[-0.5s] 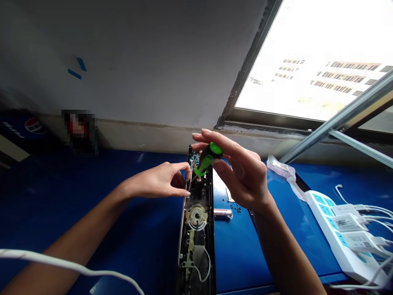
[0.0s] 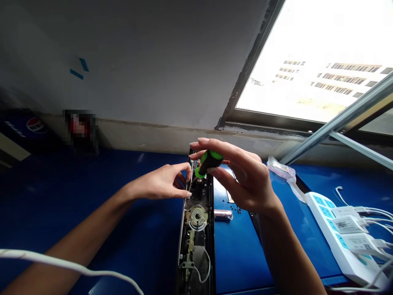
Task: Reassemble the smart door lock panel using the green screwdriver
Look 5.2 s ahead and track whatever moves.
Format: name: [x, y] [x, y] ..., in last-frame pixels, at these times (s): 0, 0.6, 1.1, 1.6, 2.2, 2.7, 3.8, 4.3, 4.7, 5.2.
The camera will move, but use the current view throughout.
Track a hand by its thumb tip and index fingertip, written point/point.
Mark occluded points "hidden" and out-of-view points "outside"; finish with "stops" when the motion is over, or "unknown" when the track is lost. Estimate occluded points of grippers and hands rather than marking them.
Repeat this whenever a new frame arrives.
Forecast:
green and black screwdriver: [208, 163] [210, 159] [251, 163] [241, 171] [256, 156] [246, 152] [235, 164] [228, 171] [213, 172] [210, 171]
right hand: [212, 174]/[203, 143] [205, 170]/[203, 141] [239, 171]/[245, 154] [236, 177]/[234, 164] [244, 158]/[250, 138] [232, 152]/[249, 134] [224, 178]/[234, 138] [221, 179]/[223, 149] [207, 181]/[208, 153] [205, 183]/[203, 152]

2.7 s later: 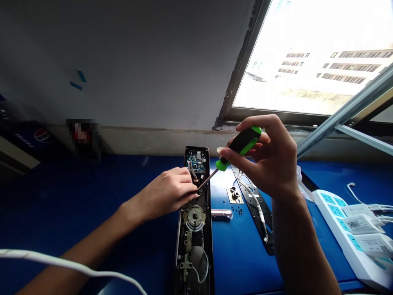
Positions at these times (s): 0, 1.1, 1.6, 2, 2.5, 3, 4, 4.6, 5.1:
green and black screwdriver: [235, 151] [220, 164] [213, 172] [200, 174] [197, 172] [196, 175] [195, 174] [199, 178] [195, 175]
left hand: [197, 195]/[194, 196] [196, 196]/[196, 198] [185, 200]/[188, 189] [186, 202]/[186, 191] [186, 204]/[191, 191] stops
right hand: [221, 152]/[237, 133] [211, 179]/[216, 138] [209, 180]/[205, 150] [197, 182]/[191, 155] [194, 184]/[186, 154] [189, 189]/[182, 157] [191, 181]/[183, 153] [194, 184]/[188, 159] [204, 175]/[186, 153]

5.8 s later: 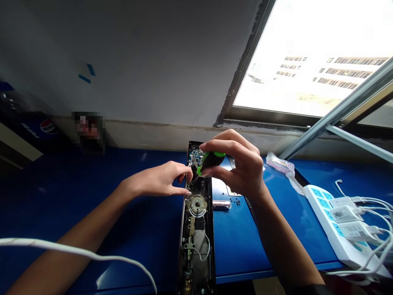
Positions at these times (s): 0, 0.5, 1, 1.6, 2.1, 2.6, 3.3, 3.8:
left hand: [193, 193]/[189, 186] [191, 189]/[186, 174] [192, 192]/[193, 185] [192, 192]/[194, 187] [193, 192]/[193, 186] [189, 182]/[190, 183] [181, 193]/[189, 197] [178, 192]/[191, 195]
right hand: [202, 171]/[199, 146] [213, 158]/[197, 135] [206, 165]/[196, 141] [209, 161]/[196, 134] [208, 163]/[195, 137] [201, 169]/[200, 141] [206, 162]/[200, 141] [203, 167]/[199, 142]

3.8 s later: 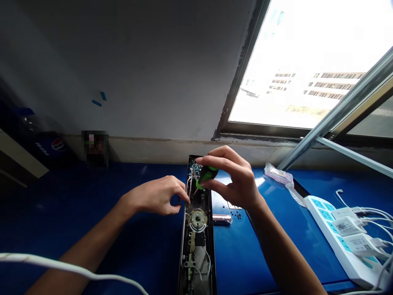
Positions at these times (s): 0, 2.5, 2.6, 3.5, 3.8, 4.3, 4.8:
green and black screwdriver: [206, 176] [199, 182] [200, 182] [240, 171] [234, 179] [234, 173] [240, 160]
right hand: [201, 182]/[197, 160] [191, 194]/[187, 178] [190, 194]/[189, 177] [230, 175]/[231, 155] [228, 184]/[226, 172] [228, 176]/[224, 165] [232, 162]/[238, 143]

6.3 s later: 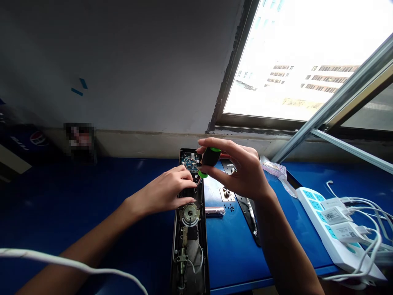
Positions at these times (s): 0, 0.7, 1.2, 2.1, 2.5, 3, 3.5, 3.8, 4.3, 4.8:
green and black screwdriver: [209, 161] [205, 165] [204, 168] [206, 169] [209, 168] [205, 169] [205, 166] [208, 171] [204, 168] [204, 169]
left hand: [193, 200]/[196, 194] [194, 201]/[196, 196] [191, 199]/[194, 191] [186, 208]/[191, 201] [187, 213]/[192, 205] [187, 215]/[192, 207] [187, 215]/[193, 206] [187, 215]/[192, 206] [187, 215]/[189, 206] [188, 214]/[188, 207]
right hand: [203, 170]/[197, 144] [202, 172]/[192, 148] [204, 176]/[190, 149] [207, 172]/[200, 151] [205, 170]/[202, 152] [205, 169]/[197, 150] [208, 165]/[196, 147] [202, 180]/[199, 155] [215, 161]/[198, 148] [207, 170]/[200, 150]

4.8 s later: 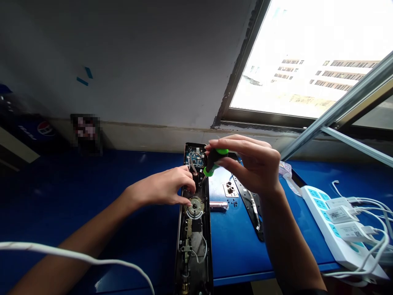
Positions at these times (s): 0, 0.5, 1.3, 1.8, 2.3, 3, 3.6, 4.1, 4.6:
left hand: [193, 207]/[193, 200] [192, 207]/[195, 199] [192, 207]/[194, 199] [192, 206]/[194, 197] [198, 195]/[191, 190] [190, 178]/[190, 169] [191, 180]/[185, 180] [187, 188]/[185, 179] [186, 189]/[186, 180]
right hand: [217, 163]/[212, 141] [212, 173]/[212, 147] [213, 175]/[213, 146] [214, 171]/[205, 150] [217, 172]/[209, 147] [214, 175]/[209, 152] [214, 174]/[210, 152] [215, 171]/[213, 150] [215, 170]/[216, 148]

